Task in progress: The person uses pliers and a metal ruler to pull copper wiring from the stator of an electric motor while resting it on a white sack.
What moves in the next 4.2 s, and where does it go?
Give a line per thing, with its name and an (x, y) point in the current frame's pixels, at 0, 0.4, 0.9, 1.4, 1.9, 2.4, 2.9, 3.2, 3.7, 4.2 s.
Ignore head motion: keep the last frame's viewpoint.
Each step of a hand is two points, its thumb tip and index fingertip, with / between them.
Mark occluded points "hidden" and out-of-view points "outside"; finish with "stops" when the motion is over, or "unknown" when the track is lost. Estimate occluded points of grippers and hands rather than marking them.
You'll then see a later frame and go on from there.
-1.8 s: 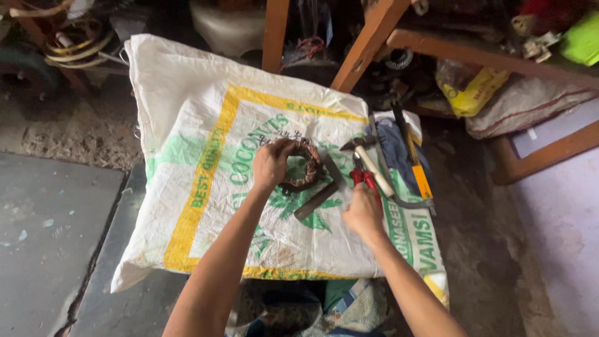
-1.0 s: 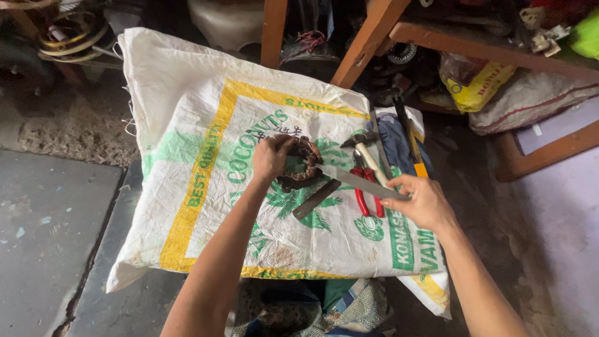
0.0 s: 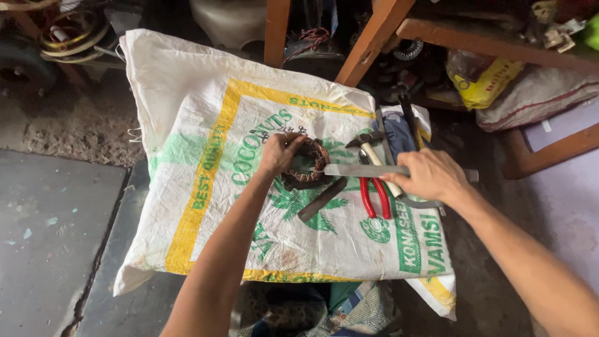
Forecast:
copper-wound motor stator: (304, 163) (307, 161) (306, 162) (306, 162) (308, 157) (308, 159) (306, 157) (305, 156) (304, 152) (316, 157)
long flat metal file: (388, 171) (367, 187) (375, 177) (362, 190) (365, 180) (342, 131) (278, 91) (358, 168) (392, 221) (354, 223)
left hand: (304, 138)/(301, 135) (300, 132)/(298, 136) (306, 135)/(301, 134) (319, 186)/(300, 128) (322, 181)/(300, 130) (322, 184)/(298, 128) (327, 173)/(314, 133) (317, 153)/(290, 120) (319, 142)/(312, 128) (338, 162)/(331, 143)
right hand: (385, 178)/(409, 177) (378, 202)/(394, 212) (383, 183)/(403, 196) (372, 203)/(388, 215) (373, 194)/(388, 204) (334, 131)/(338, 131) (277, 132)/(285, 128) (366, 160)/(368, 158) (392, 232)/(404, 219) (354, 193)/(369, 193)

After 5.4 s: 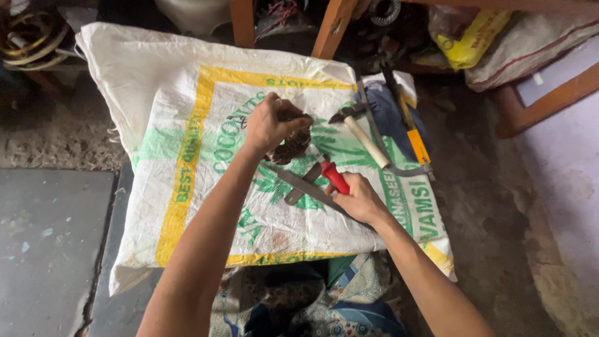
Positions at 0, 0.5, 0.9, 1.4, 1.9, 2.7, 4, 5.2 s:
copper-wound motor stator: (287, 138) (289, 136) (290, 135) (287, 135) (293, 134) (299, 134) (299, 137) (293, 138)
red-handled pliers: (333, 176) (338, 178) (338, 178) (322, 174) (334, 183) (332, 159) (344, 149) (334, 168)
hammer with pale handle: (361, 134) (361, 134) (331, 131) (322, 129) stops
hacksaw with orange handle: (399, 120) (393, 111) (376, 118) stops
dark blue cloth: (391, 114) (381, 102) (384, 129) stops
left hand: (310, 124)/(294, 114) (312, 123)/(298, 114) (313, 125)/(304, 115) (310, 125)/(297, 116) (319, 118)/(303, 113) (326, 124)/(314, 115) (321, 121)/(310, 116) (314, 129)/(307, 119)
right hand: (334, 195)/(332, 192) (372, 124)/(398, 111) (356, 171)/(358, 148) (317, 188)/(328, 163) (344, 199)/(346, 188) (340, 184)/(343, 168) (332, 171)/(334, 160) (341, 186)/(346, 179)

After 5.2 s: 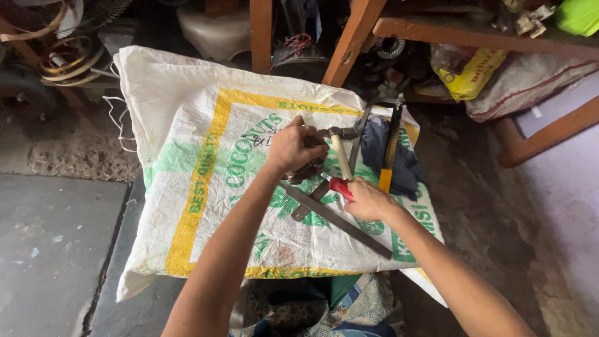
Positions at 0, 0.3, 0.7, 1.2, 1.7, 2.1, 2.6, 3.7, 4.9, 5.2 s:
copper-wound motor stator: (305, 158) (296, 160) (297, 161) (297, 162) (294, 162) (289, 158) (286, 158) (293, 161) (300, 161) (293, 159)
red-handled pliers: (343, 188) (346, 197) (345, 198) (344, 197) (339, 198) (339, 193) (328, 190) (347, 201) (344, 196) (339, 195)
left hand: (325, 151)/(319, 141) (310, 155)/(309, 142) (312, 159)/(312, 146) (314, 161)/(313, 148) (312, 166)/(310, 148) (306, 149)/(299, 137) (299, 141)/(295, 132) (311, 154)/(307, 141) (320, 166)/(318, 150) (313, 161)/(308, 146)
right hand: (350, 206)/(354, 199) (350, 212)/(339, 206) (348, 201)/(333, 203) (346, 190)/(331, 203) (337, 200)/(326, 205) (341, 203)/(329, 191) (337, 208)/(338, 186) (352, 212)/(337, 208) (342, 192)/(328, 199) (338, 196)/(324, 197)

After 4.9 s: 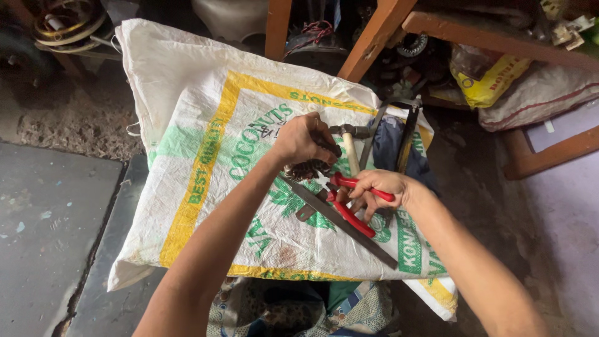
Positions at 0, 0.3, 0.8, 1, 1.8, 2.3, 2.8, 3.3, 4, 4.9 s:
copper-wound motor stator: (310, 156) (303, 154) (303, 153) (300, 151) (294, 141) (295, 139) (302, 156) (309, 155) (304, 154) (303, 147)
red-handled pliers: (354, 197) (348, 195) (345, 196) (344, 195) (333, 180) (330, 176) (341, 193) (356, 204) (350, 193) (346, 190)
left hand: (331, 163)/(330, 146) (324, 157)/(320, 140) (324, 142)/(317, 134) (319, 132)/(312, 129) (308, 114)/(311, 115) (305, 114)/(310, 114) (320, 146)/(314, 138) (334, 147)/(327, 138) (322, 141)/(319, 136) (325, 130)/(316, 126)
right hand: (352, 192)/(337, 198) (347, 196)/(331, 195) (341, 210)/(336, 208) (344, 209)/(339, 203) (344, 201)/(345, 196) (342, 196)/(341, 189) (351, 212)/(349, 201) (360, 215)/(347, 212) (349, 189)/(337, 200) (343, 204)/(343, 201)

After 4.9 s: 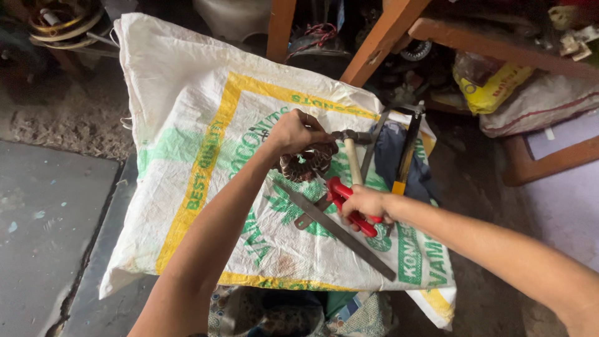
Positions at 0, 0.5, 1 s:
copper-wound motor stator: (306, 156) (301, 150) (299, 143)
red-handled pliers: (348, 201) (341, 190) (335, 184)
left hand: (329, 140)/(320, 136) (320, 125)/(319, 126) (317, 118)/(322, 117)
right hand: (345, 216)/(344, 212) (344, 208)/(346, 199) (345, 206)/(347, 199)

